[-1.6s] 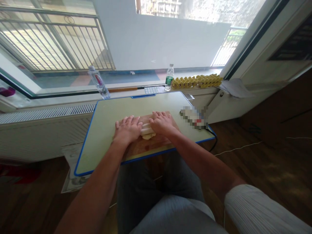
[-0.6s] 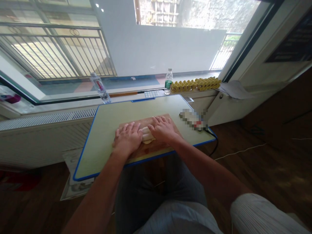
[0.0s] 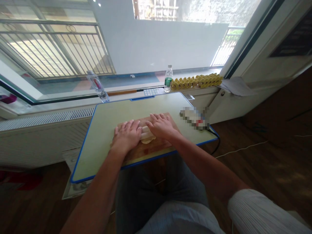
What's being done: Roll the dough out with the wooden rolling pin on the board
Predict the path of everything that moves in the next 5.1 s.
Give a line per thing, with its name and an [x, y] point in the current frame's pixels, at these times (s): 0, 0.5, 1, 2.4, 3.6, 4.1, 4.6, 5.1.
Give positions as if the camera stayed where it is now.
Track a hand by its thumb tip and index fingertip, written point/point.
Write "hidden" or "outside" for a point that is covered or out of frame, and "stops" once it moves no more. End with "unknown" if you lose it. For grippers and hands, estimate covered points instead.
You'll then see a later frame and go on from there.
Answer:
wooden rolling pin: [145, 135] [145, 141] [139, 138] [140, 134] [140, 129] [140, 132] [139, 128] [140, 129]
left hand: [140, 127]/[138, 122] [143, 136]/[140, 128] [139, 141]/[136, 138] [133, 129]/[131, 125] [133, 120]/[133, 117] [134, 127]/[133, 121] [133, 120]/[134, 116] [134, 120]/[134, 117]
right hand: [147, 122]/[150, 114] [149, 130]/[153, 120] [141, 121]/[144, 116] [142, 121]/[144, 118] [141, 114]/[144, 112] [143, 121]/[145, 116] [141, 115]/[144, 112] [141, 115]/[145, 113]

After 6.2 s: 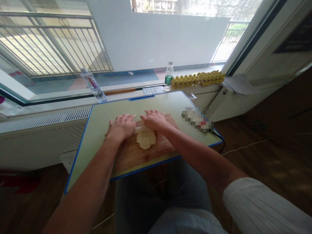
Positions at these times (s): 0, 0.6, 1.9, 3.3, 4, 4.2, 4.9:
wooden rolling pin: [139, 129] [140, 132] [142, 136] [143, 138] [143, 133] [143, 133] [145, 147]
left hand: [134, 121]/[134, 116] [134, 125]/[134, 121] [137, 130]/[136, 125] [137, 130]/[134, 124] [137, 124]/[134, 119] [137, 124]/[135, 119] [141, 141]/[136, 130]
right hand: [141, 116]/[144, 113] [143, 121]/[145, 116] [142, 125]/[148, 116] [145, 126]/[147, 116] [142, 121]/[145, 115] [142, 120]/[145, 114] [148, 135]/[152, 122]

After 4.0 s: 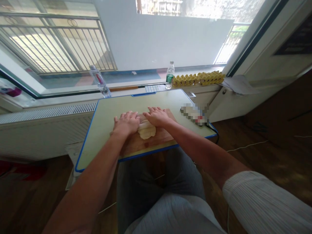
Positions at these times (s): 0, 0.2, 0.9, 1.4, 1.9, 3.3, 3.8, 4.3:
wooden rolling pin: [143, 125] [143, 125] [145, 136] [144, 125] [143, 124] [146, 136] [146, 132] [145, 123]
left hand: [138, 116]/[136, 112] [138, 116]/[137, 112] [141, 130]/[138, 122] [140, 115]/[137, 110] [139, 112]/[137, 109] [143, 132]/[140, 122] [142, 125]/[140, 117] [142, 113]/[139, 109]
right hand: [143, 114]/[146, 109] [143, 113]/[146, 108] [148, 125]/[152, 115] [144, 113]/[148, 107] [144, 110]/[148, 107] [148, 129]/[154, 119] [147, 123]/[150, 116] [146, 110]/[149, 109]

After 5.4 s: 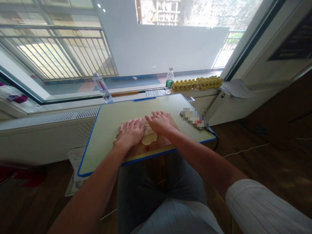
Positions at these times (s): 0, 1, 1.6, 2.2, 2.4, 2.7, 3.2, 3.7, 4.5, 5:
wooden rolling pin: [147, 132] [147, 132] [145, 127] [146, 130] [147, 131] [148, 132] [148, 136] [150, 141] [150, 139] [148, 132]
left hand: [144, 125]/[140, 119] [144, 123]/[142, 121] [141, 117]/[140, 115] [143, 120]/[142, 118] [144, 123]/[141, 119] [145, 126]/[141, 120] [145, 131]/[142, 124] [149, 139]/[145, 128] [148, 136]/[145, 127] [147, 128]/[144, 122]
right hand: [146, 116]/[151, 114] [148, 118]/[150, 117] [148, 110]/[150, 111] [148, 115]/[150, 116] [150, 117]/[152, 117] [152, 121]/[154, 115] [154, 126]/[157, 119] [156, 132]/[159, 124] [155, 131]/[158, 124] [153, 126]/[154, 120]

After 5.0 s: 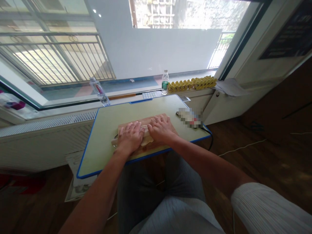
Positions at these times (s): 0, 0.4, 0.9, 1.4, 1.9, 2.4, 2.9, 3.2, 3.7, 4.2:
wooden rolling pin: [145, 133] [146, 136] [145, 136] [145, 130] [145, 134] [142, 138] [140, 135] [154, 118] [152, 114] [154, 116]
flat piece of dough: [146, 136] [146, 136] [146, 136] [146, 136] [146, 136] [146, 136] [146, 136] [146, 136] [145, 135] [147, 127]
left hand: [143, 129]/[141, 123] [144, 132]/[141, 126] [144, 131]/[141, 125] [143, 124]/[141, 120] [143, 129]/[142, 124] [135, 144]/[134, 132] [131, 140]/[134, 135] [137, 126]/[132, 118] [144, 127]/[140, 128] [143, 126]/[140, 121]
right hand: [149, 126]/[151, 121] [150, 128]/[152, 122] [149, 127]/[151, 121] [148, 121]/[151, 116] [148, 126]/[149, 120] [150, 133]/[151, 125] [149, 138]/[149, 132] [160, 125]/[161, 124] [157, 120]/[158, 119] [160, 123]/[161, 122]

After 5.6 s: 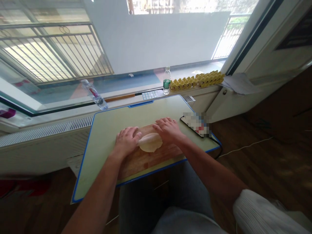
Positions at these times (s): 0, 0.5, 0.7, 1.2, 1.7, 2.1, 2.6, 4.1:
wooden rolling pin: [148, 136] [149, 138] [148, 143] [149, 141] [150, 145] [151, 145] stops
left hand: [139, 133]/[137, 129] [139, 138]/[138, 131] [139, 139]/[138, 132] [140, 131]/[138, 126] [141, 137]/[139, 130] [142, 138]/[140, 131] [144, 141]/[142, 133] [146, 143]/[144, 134]
right hand: [153, 127]/[154, 125] [158, 131]/[159, 123] [157, 132]/[159, 124] [154, 122]/[158, 120] [157, 127]/[160, 120] [158, 128]/[160, 120] [159, 131]/[160, 121] [159, 132]/[160, 122]

